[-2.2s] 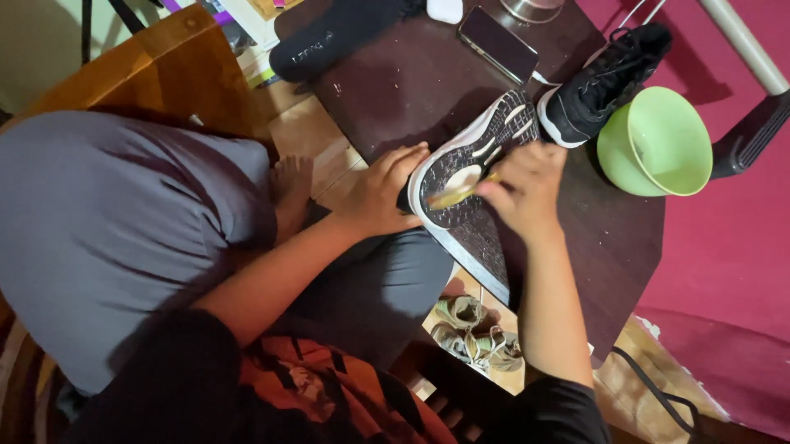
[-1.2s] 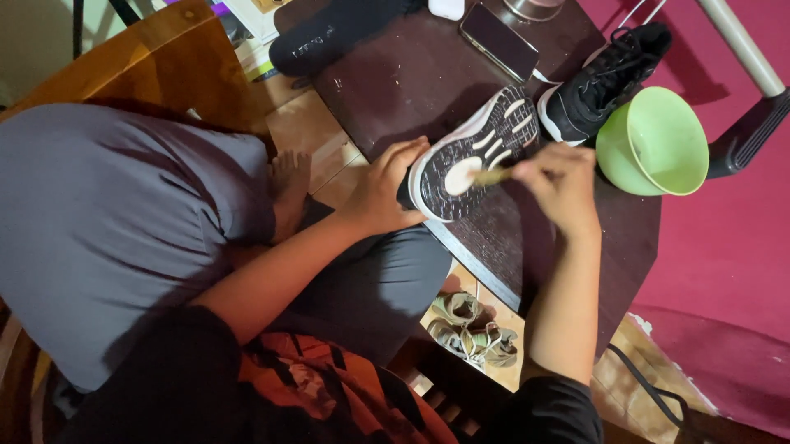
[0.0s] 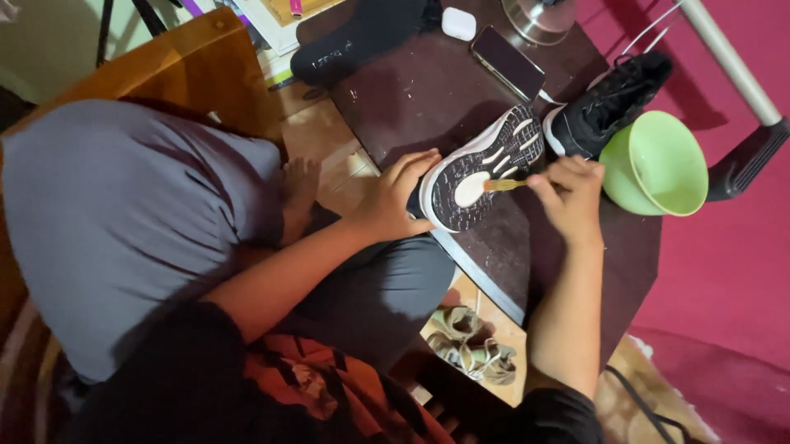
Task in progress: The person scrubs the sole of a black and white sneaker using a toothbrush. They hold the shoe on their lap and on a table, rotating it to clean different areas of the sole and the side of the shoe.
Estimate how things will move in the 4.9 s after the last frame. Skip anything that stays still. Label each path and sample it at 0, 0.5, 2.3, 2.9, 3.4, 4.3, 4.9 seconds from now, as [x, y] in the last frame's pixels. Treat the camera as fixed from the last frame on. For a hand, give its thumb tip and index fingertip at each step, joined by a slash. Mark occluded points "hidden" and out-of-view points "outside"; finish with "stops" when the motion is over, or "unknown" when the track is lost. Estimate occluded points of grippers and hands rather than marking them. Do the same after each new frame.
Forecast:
yellow toothbrush: [512, 184] [470, 214] [495, 185] [496, 204] [498, 200] [518, 163] [498, 189]
right hand: [527, 179]/[541, 190] [472, 214]/[497, 197] [480, 201]/[500, 184] [510, 194]/[527, 194] [509, 187]/[526, 186] [520, 171]/[539, 175] [504, 191]/[527, 183]

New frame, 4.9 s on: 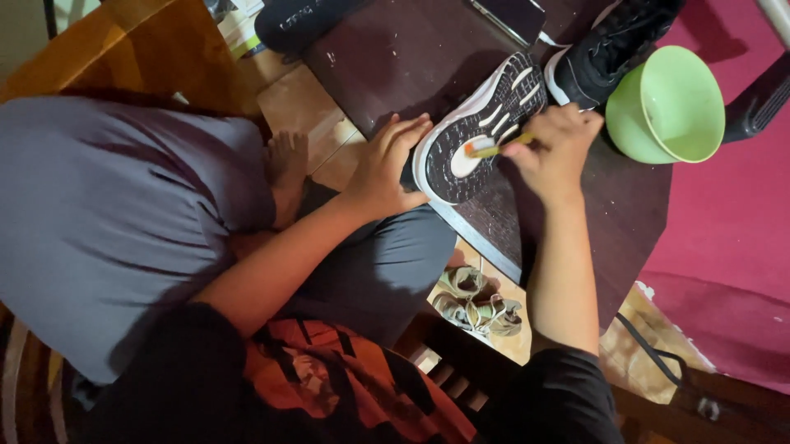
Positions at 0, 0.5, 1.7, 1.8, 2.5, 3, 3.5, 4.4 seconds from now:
yellow toothbrush: [502, 147] [512, 128] [492, 129] [505, 113] [488, 135] [481, 148] [490, 132] [480, 147]
right hand: [510, 149]/[533, 136] [512, 138]/[536, 141] [507, 136]/[531, 138] [504, 134]/[532, 138] [505, 136]/[509, 116] [500, 138]/[505, 129] stops

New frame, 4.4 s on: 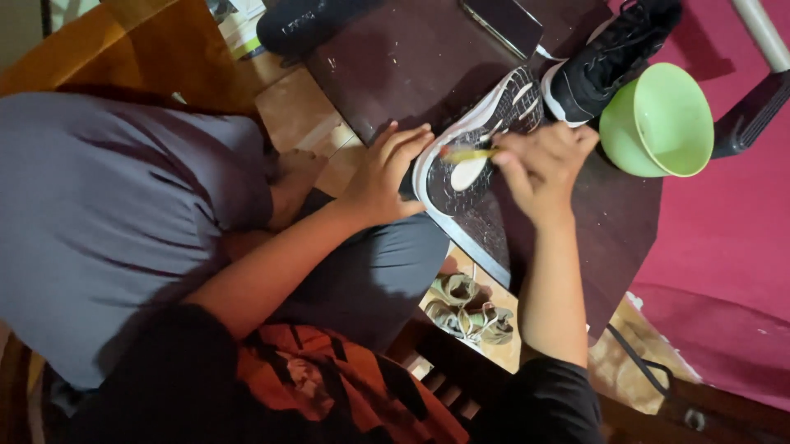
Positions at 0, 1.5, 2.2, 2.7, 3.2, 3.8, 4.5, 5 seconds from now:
black and white sneaker: [475, 142] [466, 111] [468, 113] [466, 111] [467, 113] [463, 117] [469, 112] [449, 106]
yellow toothbrush: [479, 154] [503, 126] [469, 168] [492, 125] [499, 98] [499, 111] [533, 110] [479, 134]
left hand: [435, 193]/[430, 131] [420, 188]/[451, 145] [446, 210]/[447, 139] [443, 212]/[437, 136] [441, 211]/[436, 132] [439, 209]/[439, 135] [426, 193]/[451, 137] [393, 178]/[427, 127]
right hand: [498, 148]/[503, 139] [505, 134]/[512, 136] [489, 145]/[500, 150] [500, 127]/[503, 141] [518, 118]/[512, 132] [514, 124]/[514, 140] [538, 118]/[533, 134] [510, 125]/[518, 142]

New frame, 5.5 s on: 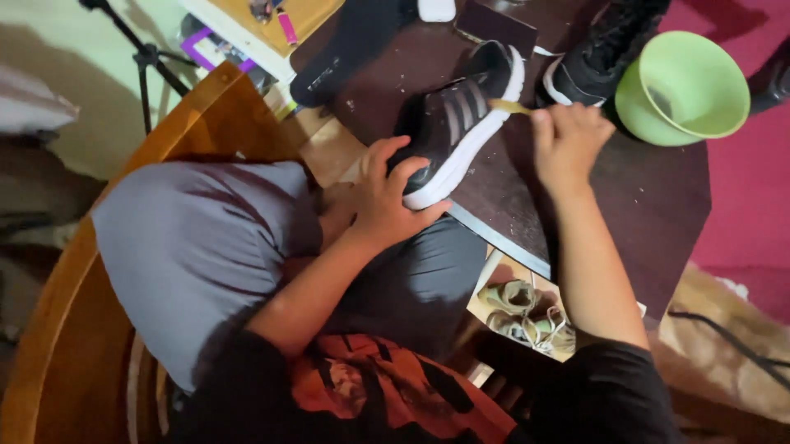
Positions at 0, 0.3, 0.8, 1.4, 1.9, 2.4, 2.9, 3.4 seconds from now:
black and white sneaker: [457, 127] [436, 130] [419, 148] [404, 143] [405, 141] [401, 138] [406, 142] [407, 139]
yellow toothbrush: [518, 109] [492, 126] [490, 145] [487, 131] [488, 131] [472, 148] [472, 150] [489, 128]
left hand: [450, 199]/[423, 159] [425, 203]/[409, 165] [392, 223]/[389, 175] [378, 216]/[381, 175] [379, 214]/[383, 171] [378, 212]/[376, 166] [380, 216]/[380, 172] [380, 215]/[381, 171]
right hand: [531, 112]/[543, 126] [506, 142]/[501, 129] [504, 159]/[493, 145] [502, 152]/[493, 138] [501, 155]/[491, 143] [496, 160]/[486, 148] [490, 162]/[480, 151] [499, 156]/[490, 142]

